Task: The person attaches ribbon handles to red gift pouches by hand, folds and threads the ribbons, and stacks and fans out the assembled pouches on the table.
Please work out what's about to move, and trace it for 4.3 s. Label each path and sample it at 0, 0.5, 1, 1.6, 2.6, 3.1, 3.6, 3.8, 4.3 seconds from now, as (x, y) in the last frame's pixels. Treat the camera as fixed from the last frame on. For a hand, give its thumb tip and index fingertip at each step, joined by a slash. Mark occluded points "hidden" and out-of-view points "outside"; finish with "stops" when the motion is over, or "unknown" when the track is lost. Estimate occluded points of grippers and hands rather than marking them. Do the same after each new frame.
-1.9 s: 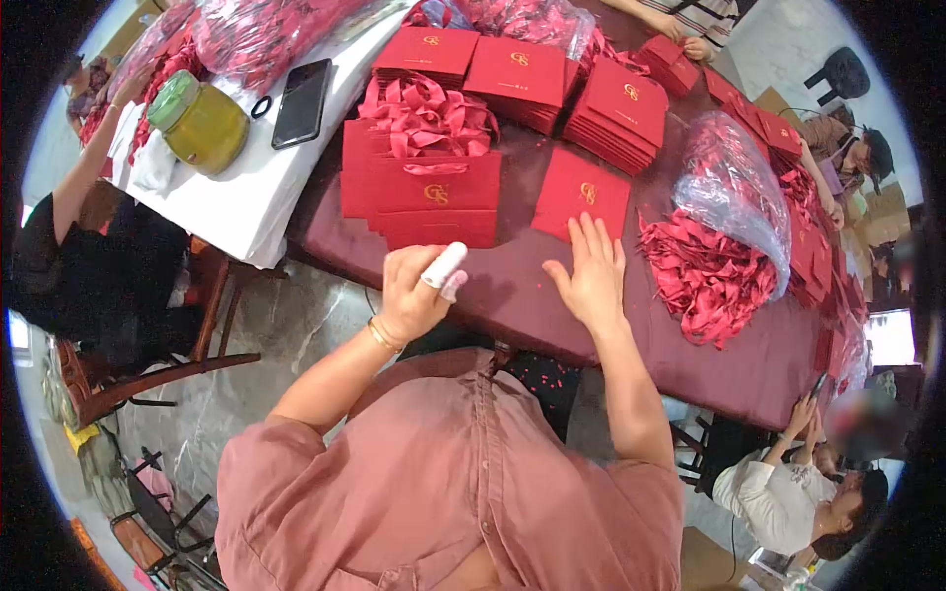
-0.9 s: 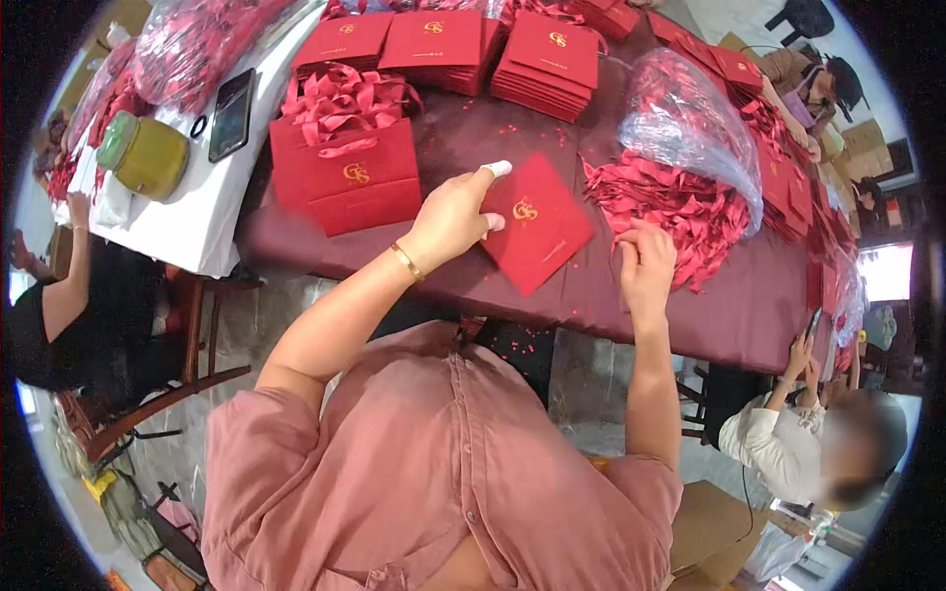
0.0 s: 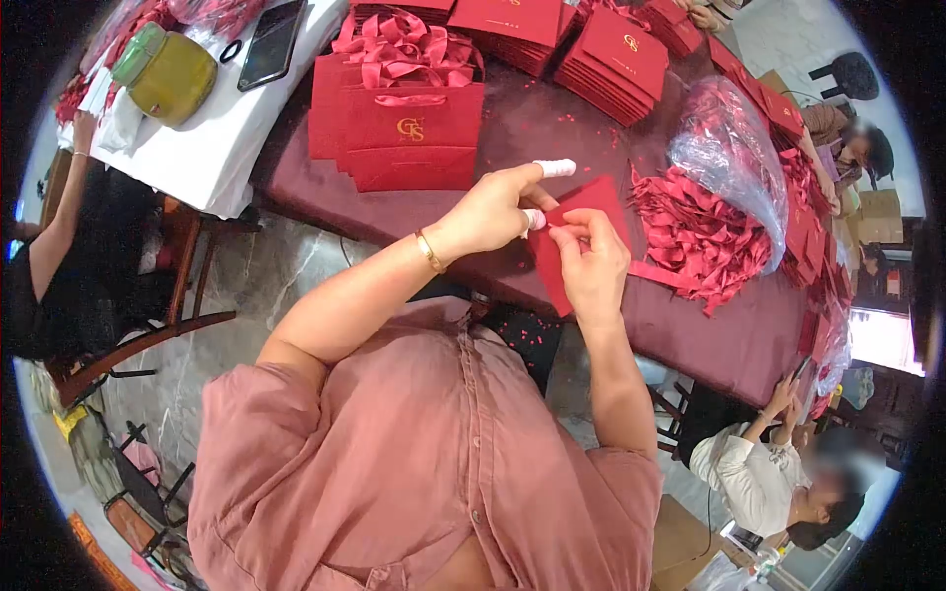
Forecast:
red gift pouch with gold logo: (579, 236) (582, 254) (587, 266) (583, 267) (575, 274) (573, 279) (548, 301) stops
red ribbon handle: (639, 269) (651, 275) (610, 263) (625, 270) (567, 279) (569, 290) (568, 300) (570, 294) (578, 294)
left hand: (536, 218)/(571, 165) (539, 234)/(582, 179) (539, 232)/(560, 185) (550, 226)/(557, 188) (571, 238)/(611, 187) (568, 239)/(608, 191) (565, 236)/(595, 191) (567, 237)/(594, 194) (566, 243)/(594, 212)
right hand: (558, 229)/(571, 218) (559, 231)/(573, 218) (670, 239)/(679, 248) (707, 285)/(704, 289) (594, 240)/(603, 243) (600, 237)/(612, 244) (586, 248)/(598, 252) (588, 242)/(599, 248) (587, 238)/(590, 241)

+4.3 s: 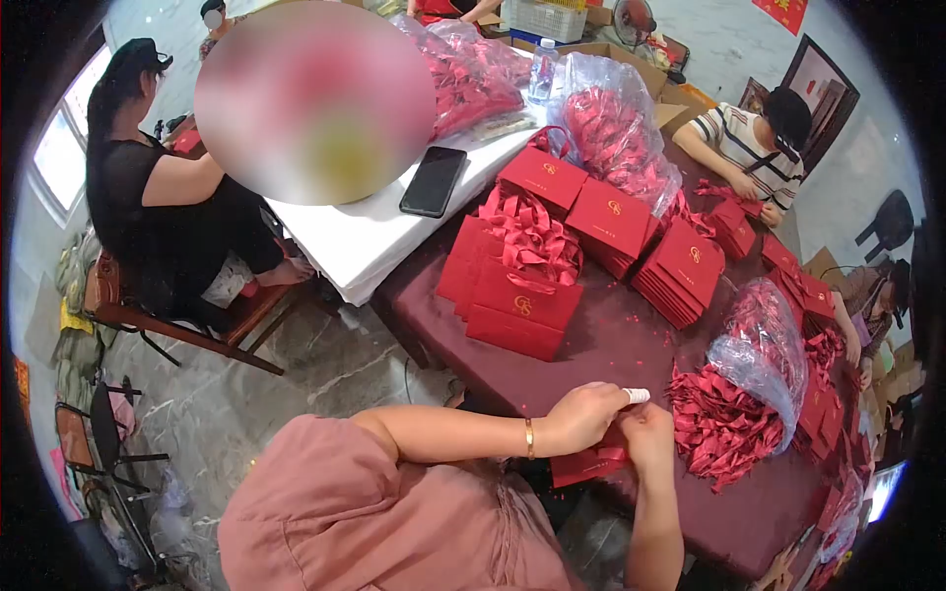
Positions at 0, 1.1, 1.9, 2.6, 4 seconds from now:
red gift pouch with gold logo: (591, 455) (631, 441) (639, 440) (630, 437) (606, 420)
red ribbon handle: (609, 455) (629, 455) (631, 454) (619, 449) (626, 348)
left hand: (610, 414)/(636, 394) (599, 410)/(648, 406) (595, 441)/(640, 418) (617, 393)/(604, 402) (588, 394)/(615, 366)
right hand: (626, 414)/(628, 417) (664, 434)/(665, 421) (673, 435)/(675, 423) (668, 439)/(670, 424) (709, 472)/(714, 464)

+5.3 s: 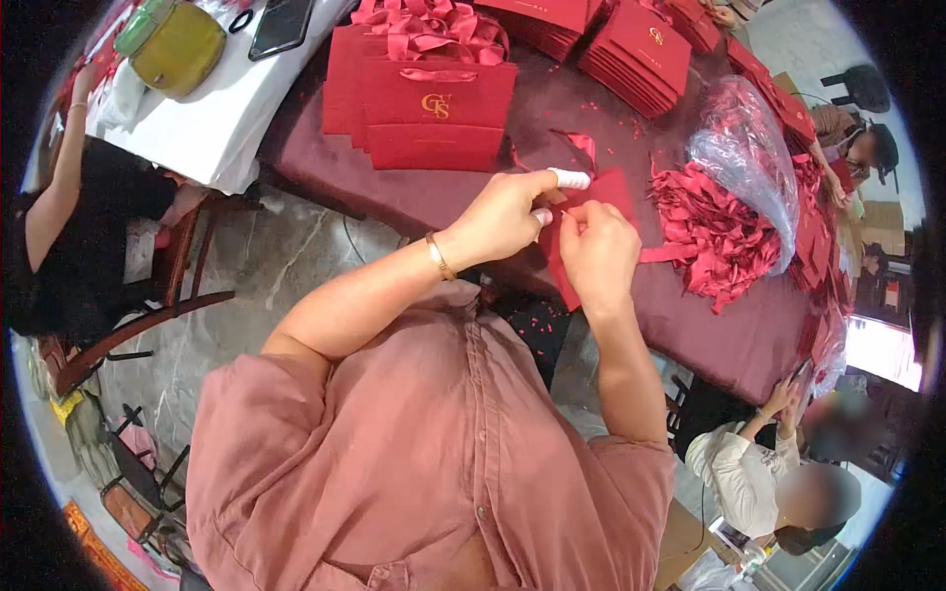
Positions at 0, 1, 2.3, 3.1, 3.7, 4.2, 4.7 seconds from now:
red gift pouch with gold logo: (585, 236) (591, 241) (578, 247) (579, 261) (581, 272) (605, 231) (640, 264)
red ribbon handle: (573, 143) (571, 148) (568, 145) (577, 159) (564, 172) (559, 217) (552, 261)
red ribbon handle: (659, 254) (596, 241) (581, 256) (582, 285) (584, 295) (610, 271) (634, 278)
left hand: (544, 213)/(580, 179) (567, 219)/(572, 180) (579, 207)/(602, 165) (585, 227)/(623, 174) (581, 229)/(631, 188) (584, 185)/(602, 133) (567, 234)/(600, 230)
right hand: (569, 214)/(577, 219) (627, 207)/(634, 205) (610, 215)/(615, 210) (610, 214)/(616, 217) (597, 219)/(594, 221) (651, 241)/(645, 227) (677, 261)/(676, 244)

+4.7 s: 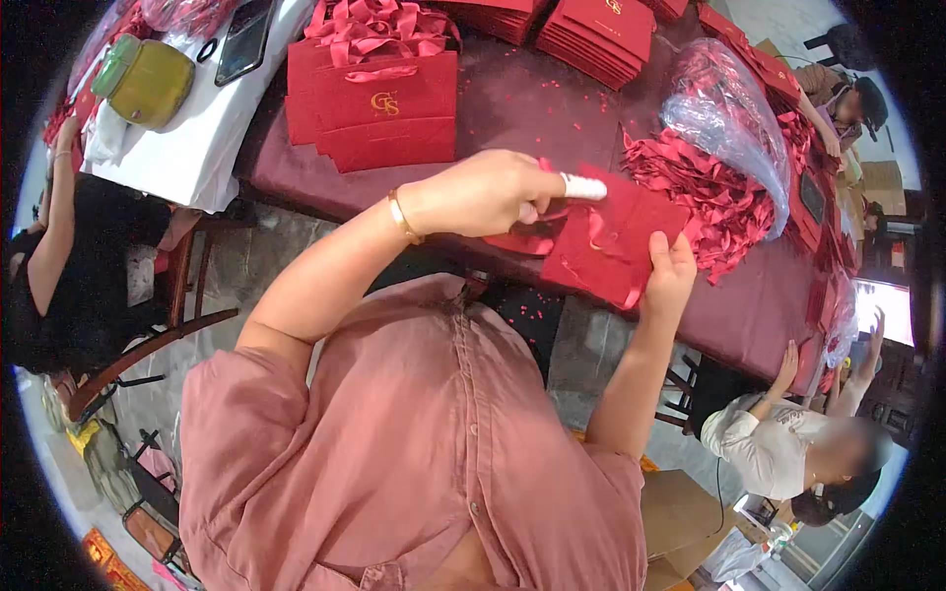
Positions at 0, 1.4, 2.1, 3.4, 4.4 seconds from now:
red gift pouch with gold logo: (613, 236) (603, 227) (568, 184) (379, 66) hidden
red ribbon handle: (520, 242) (519, 147) (503, 86) hidden hidden
red ribbon handle: (609, 251) (587, 257) (579, 133) hidden hidden
stack of red pouches with ribbon handles: (375, 92) (375, 92) (375, 92) (376, 74) (529, 117)
left hand: (528, 212)/(562, 203) (555, 170)/(542, 180) (514, 198)/(490, 105) (344, 52)/(312, 46) (488, 198)/(467, 101)
right hand: (656, 230)/(655, 213) (652, 233)/(653, 209) (586, 249)/(598, 203) (390, 56)/(389, 49) (548, 201)/(574, 127)

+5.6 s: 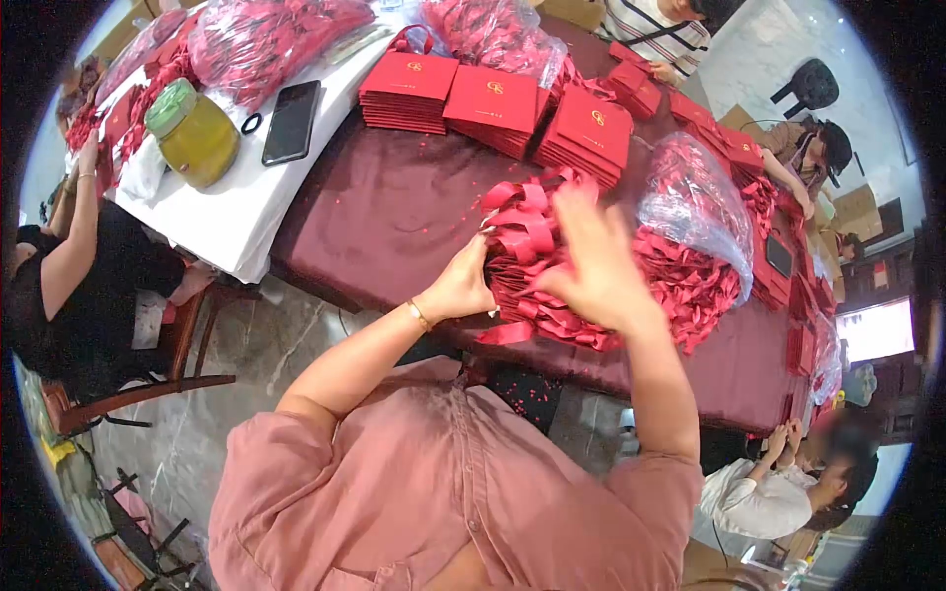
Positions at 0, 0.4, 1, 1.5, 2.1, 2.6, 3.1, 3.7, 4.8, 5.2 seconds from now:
stack of red pouches with ribbon handles: (535, 259) (551, 244) (531, 227) (565, 255) (568, 256) (562, 253) (557, 254) (546, 255) stops
left hand: (509, 297)/(509, 225) (523, 283)/(509, 221) (502, 237)/(514, 225) (526, 346)/(537, 333) (551, 237)/(549, 223) (533, 264)/(549, 231) (526, 287)/(542, 269) (498, 276)/(483, 246) (487, 313)/(513, 276) (494, 324)/(514, 283)
right hand: (539, 278)/(565, 196) (703, 267)/(666, 229) (581, 279)/(607, 242) (569, 306)/(603, 264) (575, 315)/(609, 264) (574, 315)/(605, 267) stops

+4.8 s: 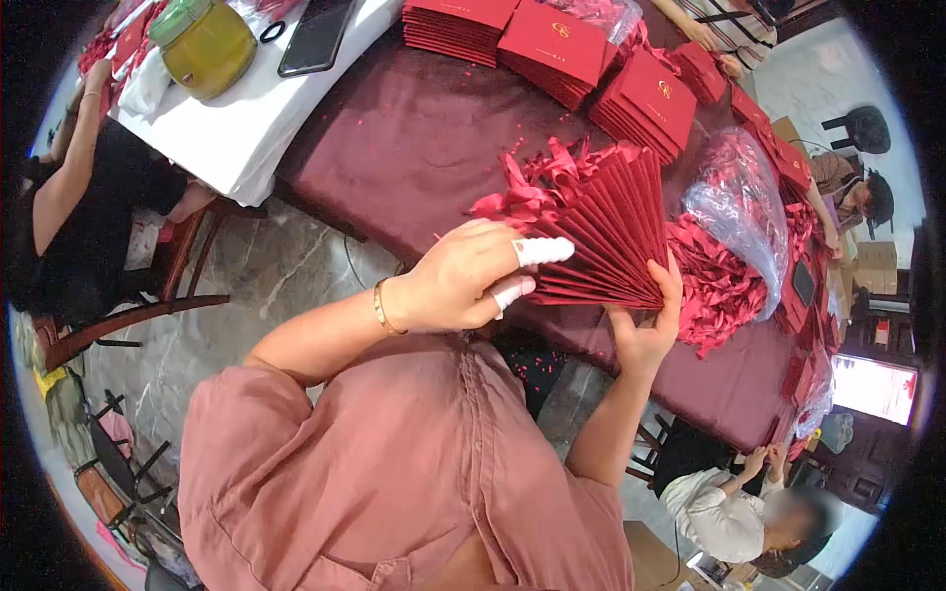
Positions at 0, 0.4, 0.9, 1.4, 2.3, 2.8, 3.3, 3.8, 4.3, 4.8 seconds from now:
stack of red pouches with ribbon handles: (591, 233) (591, 230) (589, 225) (608, 226) (578, 248) (734, 364) (773, 334) (761, 343) stops
left hand: (520, 281)/(561, 247) (525, 296)/(561, 255) (545, 322)/(534, 157) (582, 292)/(617, 121) (583, 285)/(605, 156) (611, 354)/(646, 259) (566, 331)/(582, 294) (567, 329)/(584, 297) (574, 333)/(589, 295) (567, 332)/(586, 289)
right hand: (604, 293)/(650, 261) (605, 294)/(651, 262) (606, 291)/(663, 256) (617, 284)/(660, 256) (586, 285)/(631, 249) (746, 410)/(767, 410) (755, 373)/(771, 352) (742, 388)/(773, 384) (754, 377)/(756, 377) (728, 339)/(726, 333)

